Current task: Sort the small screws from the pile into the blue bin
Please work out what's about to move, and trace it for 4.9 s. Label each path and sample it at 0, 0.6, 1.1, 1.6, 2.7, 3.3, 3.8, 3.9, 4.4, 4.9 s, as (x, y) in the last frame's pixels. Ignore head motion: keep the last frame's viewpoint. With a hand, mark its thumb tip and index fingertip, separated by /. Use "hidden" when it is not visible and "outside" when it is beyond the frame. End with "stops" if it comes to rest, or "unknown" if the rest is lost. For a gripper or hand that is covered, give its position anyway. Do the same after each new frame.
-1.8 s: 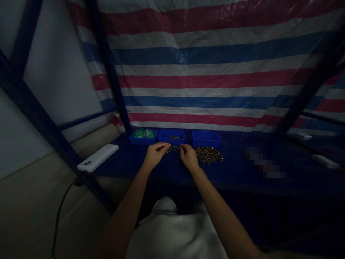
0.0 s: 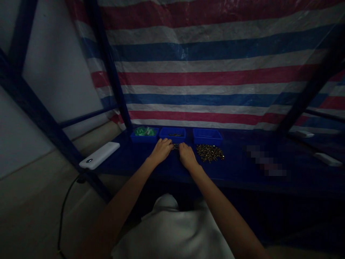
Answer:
thin metal screw: hidden (169, 130) (174, 135) (172, 132) hidden hidden hidden hidden hidden hidden
left hand: (173, 149)/(173, 149) (170, 134)/(170, 134) (172, 138)/(173, 136) (172, 134)/(173, 135) (165, 146)/(167, 145) (169, 146)/(170, 146) (178, 144)/(179, 145) (178, 144)/(180, 145) (177, 141)/(179, 141) (173, 143)/(175, 144)
right hand: (182, 149)/(179, 150) (185, 147)/(182, 143) (185, 147)/(182, 145) (184, 148)/(182, 145) (175, 144)/(174, 145) (172, 139)/(172, 142) (178, 139)/(178, 140) (179, 139)/(179, 140) (185, 143)/(184, 142) (186, 147)/(183, 145)

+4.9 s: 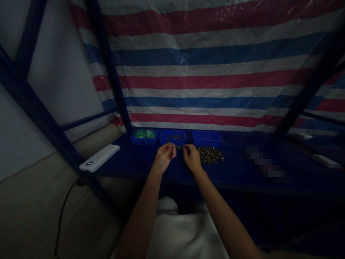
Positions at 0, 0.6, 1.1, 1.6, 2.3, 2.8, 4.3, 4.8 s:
thin metal screw: (173, 145) (175, 146) (175, 136) hidden hidden hidden hidden hidden
thin metal screw: hidden hidden hidden hidden hidden (172, 141) (174, 133) hidden
left hand: (173, 145)/(175, 147) (173, 146)/(175, 147) (173, 134)/(174, 137) (171, 146)/(172, 147) (176, 150)/(178, 148) (173, 142)/(173, 142) (175, 134)/(175, 136) (171, 142)/(172, 143)
right hand: (185, 149)/(183, 147) (186, 150)/(183, 148) (186, 150)/(184, 148) (183, 149)/(182, 148) (185, 146)/(182, 144) (187, 140)/(185, 138) (187, 151)/(184, 148) (186, 150)/(184, 148)

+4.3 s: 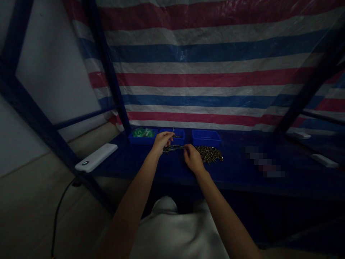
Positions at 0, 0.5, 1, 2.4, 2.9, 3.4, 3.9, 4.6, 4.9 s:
thin metal screw: hidden hidden hidden (176, 141) (167, 134) (172, 138) hidden hidden hidden
left hand: (174, 133)/(175, 135) (170, 141)/(171, 143) (173, 150)/(174, 148) (175, 143)/(176, 140) (169, 137)/(170, 137) (172, 138)/(172, 140) (167, 150)/(169, 148) (173, 143)/(173, 143) (173, 141)/(174, 143)
right hand: (186, 150)/(183, 147) (185, 149)/(183, 148) (183, 148)/(181, 148) (188, 150)/(184, 147) (188, 151)/(184, 147) (184, 151)/(181, 149) (178, 150)/(176, 150) (185, 142)/(183, 140) (187, 148)/(184, 145)

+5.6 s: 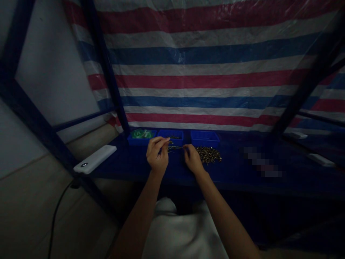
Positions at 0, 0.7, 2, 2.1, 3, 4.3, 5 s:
thin metal screw: (169, 140) (175, 134) hidden hidden hidden hidden hidden
thin metal screw: hidden hidden (171, 144) (171, 144) (173, 147) (171, 130) hidden
left hand: (167, 143)/(169, 140) (175, 136)/(176, 138) (172, 150)/(172, 151) (174, 149)/(174, 151) (174, 149)/(175, 150) (173, 133)/(174, 134) (164, 146)/(164, 146)
right hand: (186, 151)/(182, 148) (185, 151)/(182, 148) (171, 146)/(171, 146) (172, 145)/(172, 145) (184, 150)/(181, 148) (183, 152)/(180, 149) (172, 155)/(170, 153)

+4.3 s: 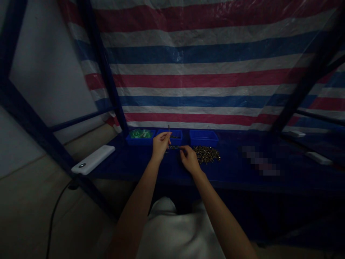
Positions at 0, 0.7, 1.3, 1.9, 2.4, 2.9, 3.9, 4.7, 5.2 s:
thin metal screw: hidden hidden hidden (173, 147) (175, 145) (173, 142) (163, 138) (174, 137) hidden
left hand: (171, 133)/(172, 134) (162, 145)/(162, 146) (162, 151)/(163, 152) (172, 147)/(173, 149) (176, 151)/(177, 151) (174, 146)/(174, 147) (163, 139)/(165, 137) (173, 139)/(173, 140) (170, 148)/(170, 147)
right hand: (182, 151)/(179, 149) (171, 154)/(168, 152) (172, 151)/(170, 152) (174, 149)/(173, 150) (176, 143)/(176, 144) (183, 142)/(182, 141) (184, 150)/(181, 147) (183, 150)/(180, 148) (176, 156)/(175, 154)

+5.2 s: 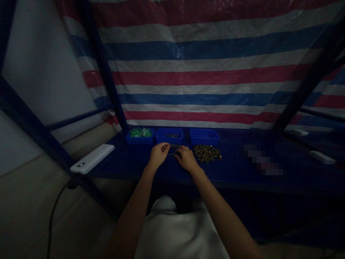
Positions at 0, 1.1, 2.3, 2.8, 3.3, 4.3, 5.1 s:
thin metal screw: hidden (170, 141) (160, 137) (170, 130) hidden hidden hidden
left hand: (170, 147)/(171, 146) (169, 142)/(171, 142) (161, 139)/(164, 138) (171, 132)/(171, 134) (157, 147)/(160, 144) (167, 147)/(168, 147) (171, 148)/(173, 149)
right hand: (176, 155)/(175, 154) (183, 148)/(180, 146) (183, 150)/(179, 148) (183, 151)/(179, 148) (169, 153)/(169, 152) (169, 148)/(168, 150) (177, 143)/(176, 143)

